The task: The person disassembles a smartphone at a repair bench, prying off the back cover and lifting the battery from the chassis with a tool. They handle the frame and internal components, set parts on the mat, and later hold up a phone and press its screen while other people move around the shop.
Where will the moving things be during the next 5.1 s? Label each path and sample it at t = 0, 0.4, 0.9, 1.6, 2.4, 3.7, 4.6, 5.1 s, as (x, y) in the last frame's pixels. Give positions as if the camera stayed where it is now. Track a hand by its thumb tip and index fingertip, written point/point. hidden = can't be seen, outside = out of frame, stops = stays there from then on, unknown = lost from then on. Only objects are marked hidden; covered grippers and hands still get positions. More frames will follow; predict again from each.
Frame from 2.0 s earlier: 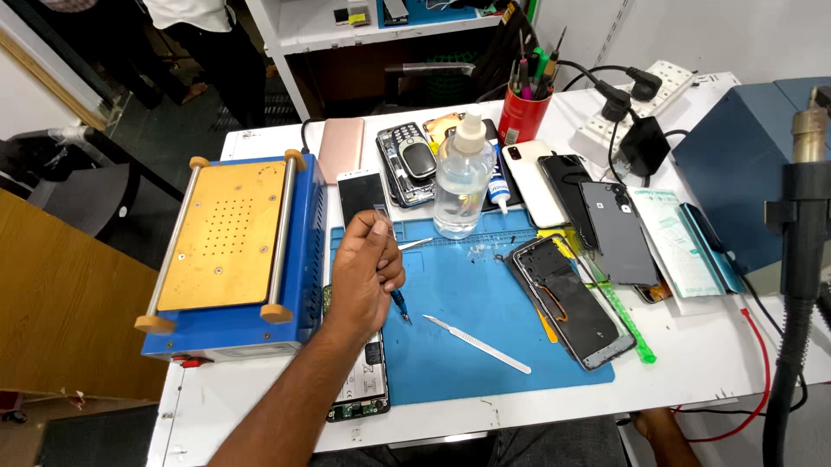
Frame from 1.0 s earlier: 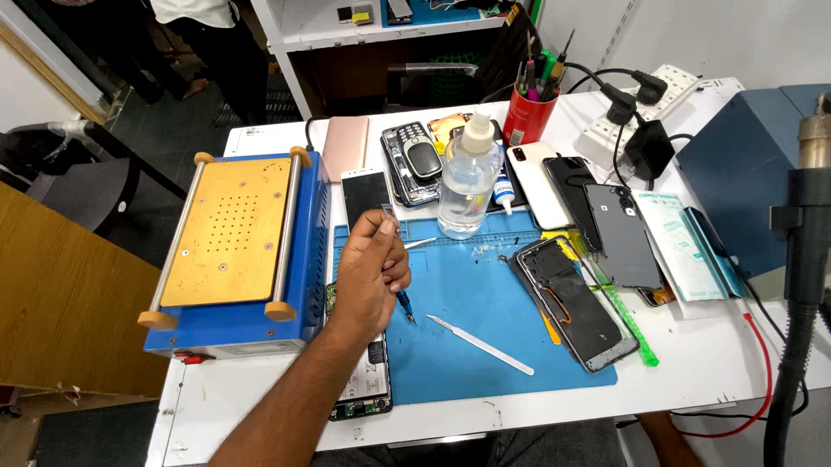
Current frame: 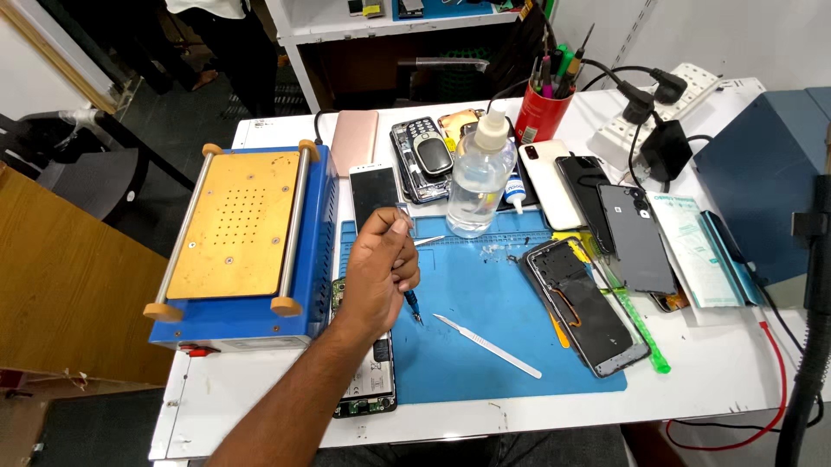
blue precision screwdriver: (412, 301) (414, 304) (422, 316) (420, 275) hidden (373, 277) hidden hidden
small SIM card tray: hidden hidden hidden (480, 281) (463, 271) (603, 282) (593, 325) (587, 320)
left hand: (401, 224)/(405, 232) (404, 225)/(411, 234) (422, 241)/(426, 247) (462, 280)/(461, 279) (456, 271)/(458, 269) (378, 285)/(403, 253) (390, 287)/(410, 258) (389, 287)/(409, 257)
right hand: (597, 346)/(599, 340) (593, 351)/(599, 342) outside (478, 291)/(476, 274) (491, 283)/(480, 276) (622, 286)/(615, 280) (622, 329)/(637, 308) (593, 332)/(615, 296)

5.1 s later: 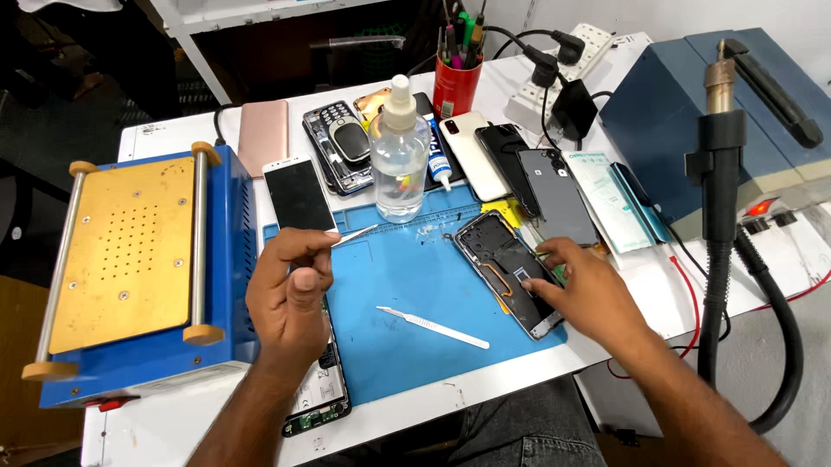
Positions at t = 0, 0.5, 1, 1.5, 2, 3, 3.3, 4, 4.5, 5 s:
blue precision screwdriver: hidden hidden hidden (291, 259) (290, 291) (288, 337) (295, 340) hidden hidden hidden
black phone back cover with frame: (509, 274) (517, 272) (441, 248) (465, 260) (537, 245) (500, 249) (498, 249) (434, 268) (416, 277) (414, 278)
small SIM card tray: (522, 276) (535, 264) (470, 236) (490, 246) (563, 235) (522, 238) (521, 236) (443, 252) (430, 267) (433, 272)
black motherboard cover plate: (486, 240) (486, 248) (373, 276) (360, 279) (388, 279) (400, 295) (404, 300) (397, 274) (400, 281) (404, 285)
left hand: (308, 278)/(330, 243) (308, 275)/(335, 239) (304, 269)/(329, 234) (321, 248)/(333, 223) (393, 304)/(382, 251) (400, 329)/(389, 263) (395, 328)/(393, 257) (395, 305)/(396, 237) (392, 313)/(405, 246) (399, 315)/(416, 232)
right hand: (527, 286)/(544, 249) (540, 276)/(537, 251) (470, 239)/(460, 219) (488, 249)/(479, 232) (566, 234)/(555, 214) (521, 239)/(508, 219) (520, 238)/(510, 218) (443, 256)/(433, 240) (431, 270)/(425, 249) (422, 293)/(415, 244)

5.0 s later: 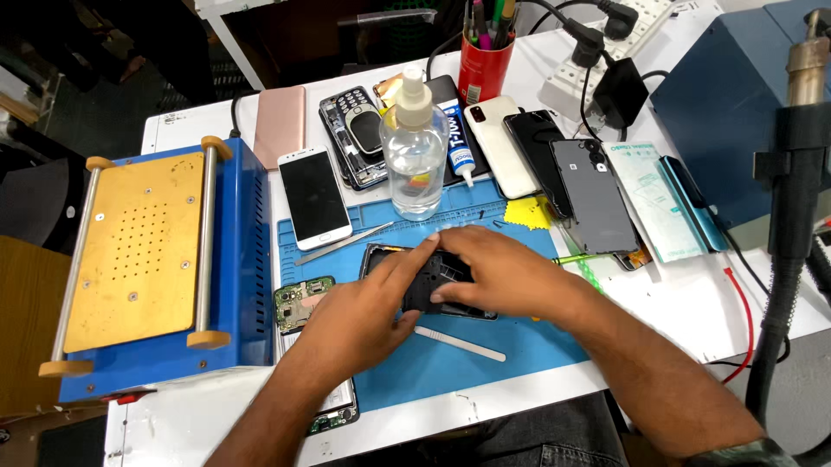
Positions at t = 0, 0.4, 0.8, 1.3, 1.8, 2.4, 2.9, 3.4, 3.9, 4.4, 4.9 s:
blue precision screwdriver: hidden hidden hidden hidden hidden hidden (338, 280) (321, 288) (331, 285) (343, 268) (435, 312)
silver scalpel: (454, 342) (454, 342) (454, 342) (454, 342) (454, 342) (454, 342) (420, 351) (430, 372) (445, 370) (522, 299) (556, 362)
orange-handled craft knife: (518, 306) (518, 306) (518, 306) (544, 292) (527, 209) (464, 315) (436, 367) (455, 375) (478, 360) (544, 298) (568, 323)
black motherboard cover plate: (418, 288) (409, 284) (401, 281) (391, 277) stops
left hand: (410, 323)/(431, 233) (421, 334)/(428, 235) (441, 336)/(443, 237) (412, 289)/(398, 226) (386, 261)/(384, 238) (372, 254)/(373, 242) (371, 254)/(373, 243) (347, 254)/(361, 237) (247, 229)/(308, 187) (340, 277)/(332, 192) (460, 374)/(519, 358)
right hand: (437, 300)/(432, 243) (504, 231)/(482, 213) (496, 253)/(489, 235) (511, 250)/(517, 248) (522, 183)/(516, 186) (471, 321)/(450, 294) (473, 378)/(449, 344) (471, 380)/(455, 351) (492, 365)/(477, 345) (538, 302)/(548, 264) (475, 317)/(455, 307)

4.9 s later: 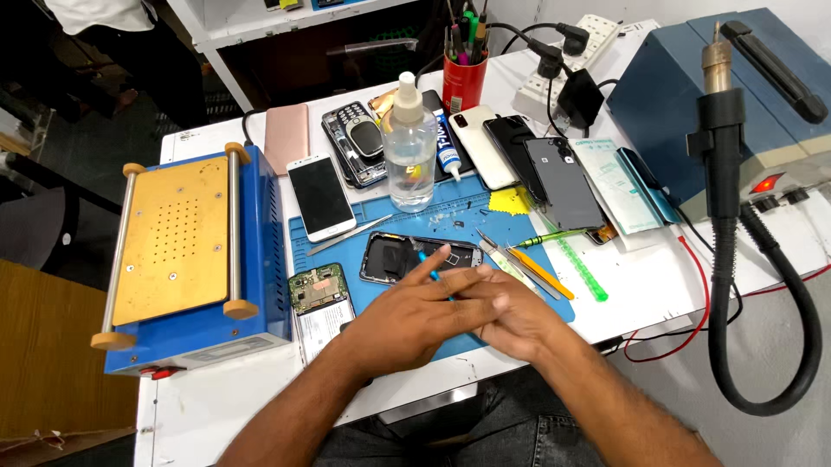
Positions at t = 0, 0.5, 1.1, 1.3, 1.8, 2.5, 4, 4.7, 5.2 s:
blue precision screwdriver: (432, 271) (434, 252) (423, 252) (424, 251) (426, 251) (431, 252) (429, 251) (432, 240) (431, 240)
left hand: (457, 325)/(505, 301) (364, 225)/(366, 183) (397, 270)/(377, 236) (398, 268)/(379, 239) (371, 244)/(371, 236) (351, 243)/(348, 247) (391, 246)/(380, 244) (392, 241)/(391, 234) (408, 251)/(405, 235)
right hand: (467, 287)/(449, 282) (449, 265)/(446, 253) (440, 263)/(435, 252) (441, 263)/(434, 252) (445, 261)/(439, 248) (455, 246)/(451, 238) (448, 265)/(446, 251) (453, 243)/(449, 238) (454, 243)/(449, 238)

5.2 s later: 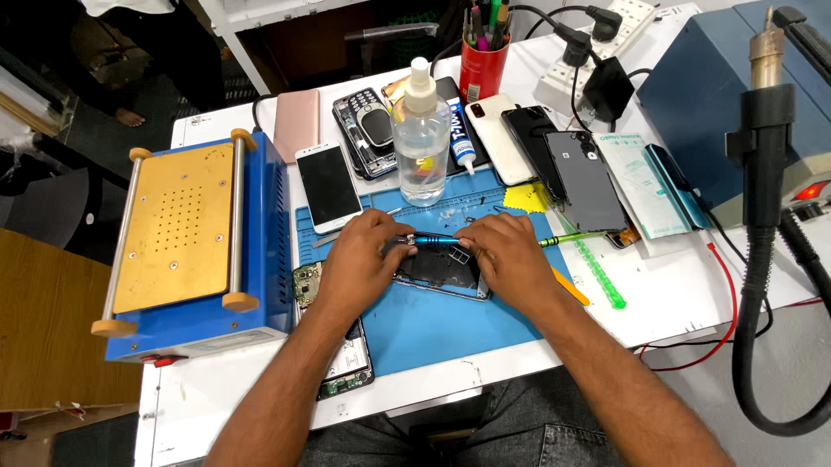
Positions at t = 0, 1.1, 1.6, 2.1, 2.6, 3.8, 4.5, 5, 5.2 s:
opened smartphone with exposed battery and circuit board: (348, 346) (348, 346) (348, 346) (348, 346) (348, 346) (348, 346) (348, 346) (349, 324) (366, 317)
left hand: (415, 251)/(412, 233) (411, 249)/(415, 235) (413, 252)/(418, 234) (413, 251)/(411, 230) (354, 197)/(361, 194) (340, 199)/(352, 186) (358, 237)/(341, 241) (357, 226)/(340, 233) (354, 208)/(345, 224)
right hand: (464, 244)/(459, 238) (457, 254)/(457, 243) (459, 249)/(459, 240) (459, 251)/(461, 242) (448, 249)/(451, 240) (443, 280)/(440, 261) (347, 396)/(328, 353) (356, 378)/(338, 346) (386, 379)/(369, 348)

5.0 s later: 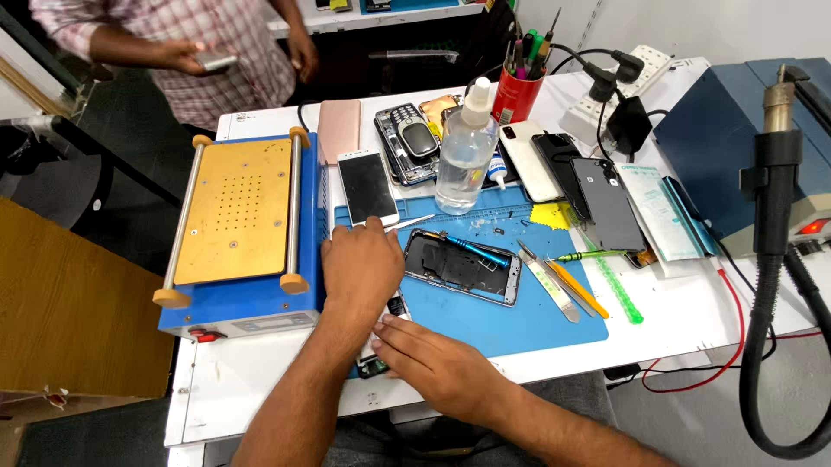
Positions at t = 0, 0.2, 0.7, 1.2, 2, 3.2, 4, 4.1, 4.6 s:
opened smartphone with exposed battery and circuit board: (383, 324) (401, 319) (467, 276) (449, 267) (459, 275) (411, 241) (381, 322) stops
left hand: (395, 234)/(377, 238) (398, 215)/(386, 230) (412, 215)/(491, 213) (389, 213)/(478, 215) (410, 219)/(492, 234) (350, 195)/(431, 183) (360, 207)/(362, 170) (358, 207)/(357, 170) (393, 195)/(398, 166)
right hand: (391, 375)/(378, 343) (418, 379)/(408, 346) (478, 355)/(478, 330) (462, 350)/(467, 320) (474, 348)/(493, 274) (477, 286)/(462, 257) (389, 317)/(389, 294) (381, 316)/(380, 290) (385, 330)/(392, 294)

